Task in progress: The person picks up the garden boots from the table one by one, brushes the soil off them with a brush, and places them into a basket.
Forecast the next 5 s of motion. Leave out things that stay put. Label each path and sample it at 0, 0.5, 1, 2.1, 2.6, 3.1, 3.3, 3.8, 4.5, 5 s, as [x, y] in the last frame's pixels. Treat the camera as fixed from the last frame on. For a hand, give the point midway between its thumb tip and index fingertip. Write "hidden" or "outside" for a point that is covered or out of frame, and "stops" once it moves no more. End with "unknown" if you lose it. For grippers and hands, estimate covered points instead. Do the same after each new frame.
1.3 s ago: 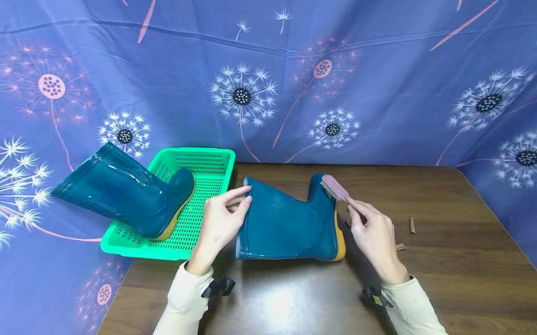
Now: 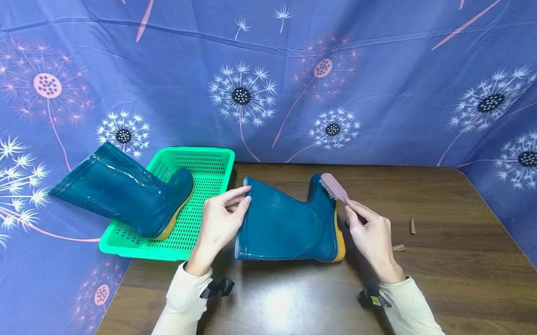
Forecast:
teal rubber boot with yellow sole: [290, 226] [291, 226] [291, 225] [274, 228] [289, 220] [296, 220] [298, 221] [306, 224] [309, 227] [315, 234]
pink brush with white bristles: [342, 195] [353, 190] [349, 194] [358, 193] [372, 206] [383, 220] [387, 228] [396, 235] [397, 237] [391, 236]
narrow strip of brown soil: hidden [331, 190] [342, 209] stops
broad patch of brown soil: hidden hidden hidden hidden hidden hidden hidden hidden [312, 213] [326, 204]
left hand: [255, 194] [255, 194] [255, 194] [244, 191] [277, 189] [282, 188] [289, 190] [306, 190] [316, 189] [325, 183]
right hand: [356, 205] [365, 201] [361, 205] [373, 201] [390, 217] [405, 234] [409, 240] [417, 249] [417, 250] [412, 248]

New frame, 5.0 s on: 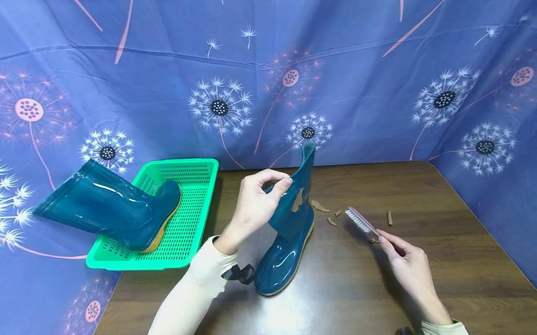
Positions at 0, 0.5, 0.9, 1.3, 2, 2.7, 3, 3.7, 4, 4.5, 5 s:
teal rubber boot with yellow sole: [290, 228] [288, 228] [271, 225] [268, 224] [267, 219] stops
pink brush with white bristles: [368, 227] [361, 222] [330, 206] [275, 210] [255, 210] [256, 205] [257, 212] [251, 207] [260, 210] [259, 207] [250, 212]
broad patch of brown soil: [298, 200] [272, 196] [241, 203] stops
left hand: [297, 181] [258, 183] [222, 188] [221, 188] [222, 188] [224, 187] [222, 188] [225, 187] stops
right hand: [387, 237] [381, 232] [344, 215] [288, 219] [263, 222] [263, 219] [266, 220] [263, 220] [268, 223] stops

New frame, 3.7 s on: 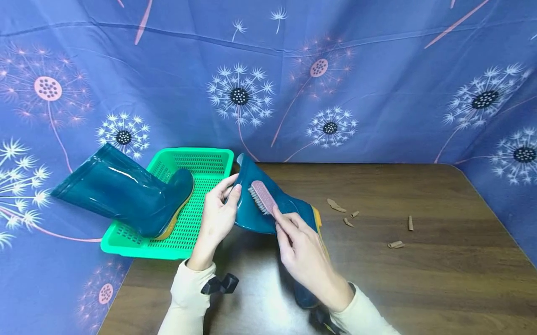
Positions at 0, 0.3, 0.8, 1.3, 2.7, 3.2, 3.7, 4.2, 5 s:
pink brush with white bristles: [269, 204] [280, 207] [278, 204] [269, 208] [281, 204] [282, 198] [276, 200] stops
right hand: [282, 218] [287, 221] [288, 219] [284, 221] [290, 214] [292, 211] [290, 211] stops

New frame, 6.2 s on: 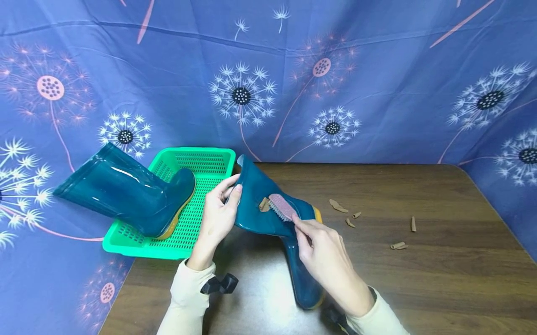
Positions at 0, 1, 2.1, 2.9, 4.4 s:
pink brush with white bristles: [289, 213] [281, 215] [309, 216] [308, 213] [348, 202]
broad patch of brown soil: [265, 205] hidden [286, 207] hidden [336, 211]
right hand: [297, 223] [297, 229] [317, 226] [319, 225] [364, 211]

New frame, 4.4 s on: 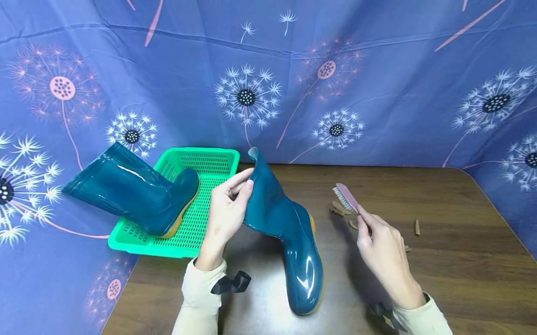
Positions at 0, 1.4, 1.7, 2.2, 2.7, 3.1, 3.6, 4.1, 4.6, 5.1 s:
teal rubber boot with yellow sole: [288, 228] [301, 237] [305, 237] [300, 228] [291, 209] [289, 211] [288, 207] [266, 207] [240, 200] [215, 192]
pink brush with white bristles: [352, 204] [384, 208] [381, 209] [377, 210] [377, 211] [376, 212] [384, 211] [347, 210] [308, 215] [297, 229]
left hand: [257, 175] [312, 186] [311, 183] [298, 183] [289, 174] [303, 169] [295, 166] [273, 163] [238, 148] [202, 135]
right hand: [367, 213] [402, 223] [399, 224] [395, 225] [395, 226] [395, 226] [402, 226] [365, 226] [324, 230] [314, 240]

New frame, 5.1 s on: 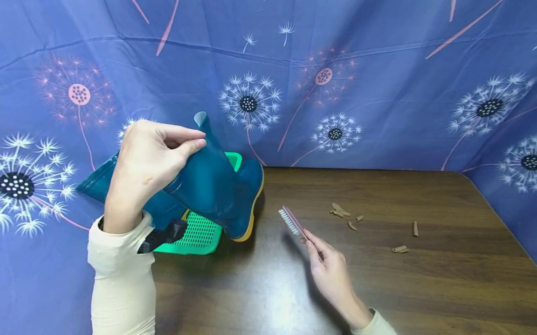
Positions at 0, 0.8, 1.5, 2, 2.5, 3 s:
teal rubber boot with yellow sole: [218, 188] [177, 184] [175, 190] [177, 199] [181, 199] [183, 199]
pink brush with white bristles: [296, 227] [292, 244] [293, 245] [297, 243] [299, 244] [298, 249]
left hand: [207, 136] [157, 128] [154, 145] [152, 165] [160, 165] [163, 166]
right hand: [312, 238] [306, 254] [308, 254] [311, 253] [312, 254] [310, 262]

